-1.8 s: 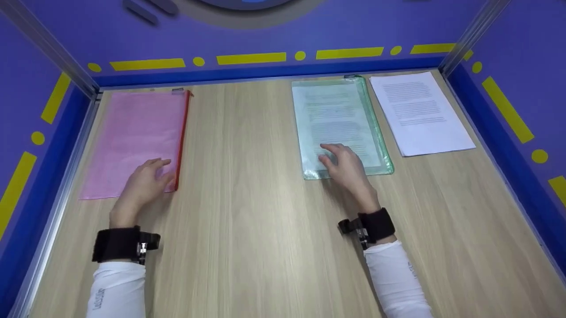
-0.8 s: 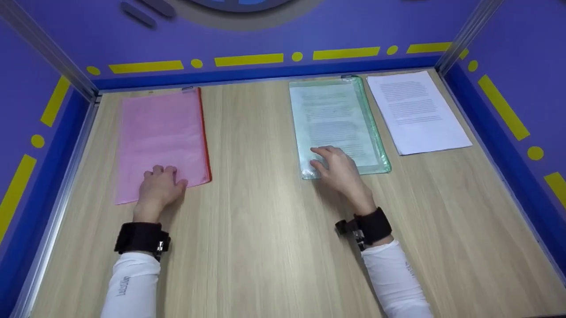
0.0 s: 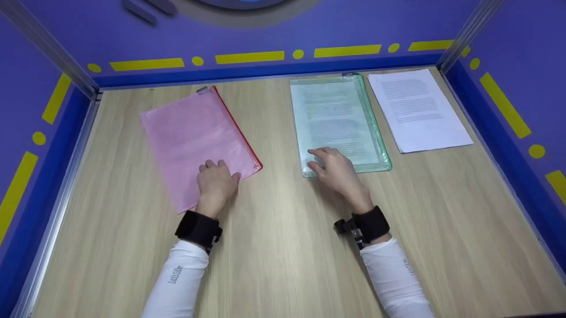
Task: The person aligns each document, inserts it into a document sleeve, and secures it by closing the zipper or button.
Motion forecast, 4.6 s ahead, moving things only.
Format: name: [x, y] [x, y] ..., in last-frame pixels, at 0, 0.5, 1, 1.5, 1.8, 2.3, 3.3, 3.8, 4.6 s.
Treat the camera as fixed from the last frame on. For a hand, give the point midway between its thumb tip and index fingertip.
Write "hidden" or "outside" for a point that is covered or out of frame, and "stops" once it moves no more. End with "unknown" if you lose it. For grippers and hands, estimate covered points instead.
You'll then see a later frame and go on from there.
pink document sleeve with red zipper: [198, 145] [201, 144] [201, 144] [204, 142] [213, 140] [232, 143] [260, 158] [261, 164] [261, 168]
left hand: [233, 175] [227, 187] [229, 187] [231, 181] [248, 168] [274, 171] [241, 166] [206, 147] [210, 144]
right hand: [311, 161] [308, 162] [306, 164] [302, 162] [298, 156] [298, 154] [312, 154] [311, 155] [316, 150]

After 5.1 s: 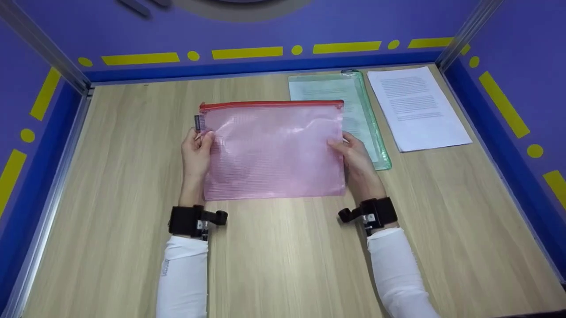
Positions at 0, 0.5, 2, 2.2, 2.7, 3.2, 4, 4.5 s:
pink document sleeve with red zipper: hidden [282, 150] [269, 142] [272, 145] [274, 147] [280, 148] stops

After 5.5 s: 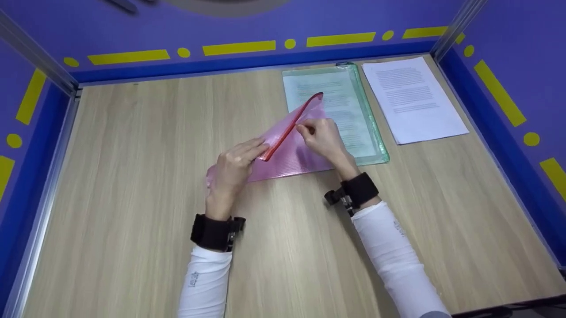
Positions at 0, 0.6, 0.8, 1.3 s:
left hand: [267, 152] [257, 149] [255, 147] [249, 145]
right hand: [300, 132] [325, 120] [329, 118] [337, 116]

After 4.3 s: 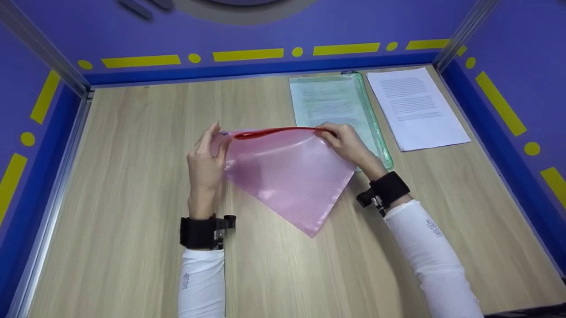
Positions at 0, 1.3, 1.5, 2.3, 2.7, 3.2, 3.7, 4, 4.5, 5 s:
pink document sleeve with red zipper: [283, 170] [281, 148] [276, 144] [261, 149] [246, 152] [246, 153] [247, 155] [246, 154] stops
left hand: [227, 135] [231, 147] [244, 150] [230, 158] [216, 161] [209, 158] [224, 173] [229, 180] stops
right hand: [318, 136] [330, 134] [326, 135] [301, 144] [290, 154] [278, 178] [280, 182] [280, 181] [273, 180] [266, 160]

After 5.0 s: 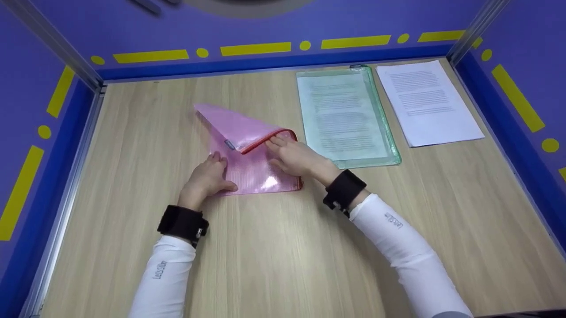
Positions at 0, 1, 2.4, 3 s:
pink document sleeve with red zipper: [250, 145] [254, 137] [248, 133] [248, 133]
right hand: [271, 155] [287, 176] [391, 125] [415, 138]

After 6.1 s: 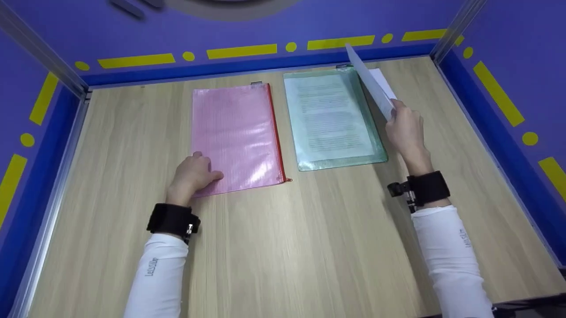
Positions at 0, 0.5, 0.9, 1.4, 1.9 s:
stack of white printed sheets: hidden [347, 107] [323, 116] [302, 122] [290, 128]

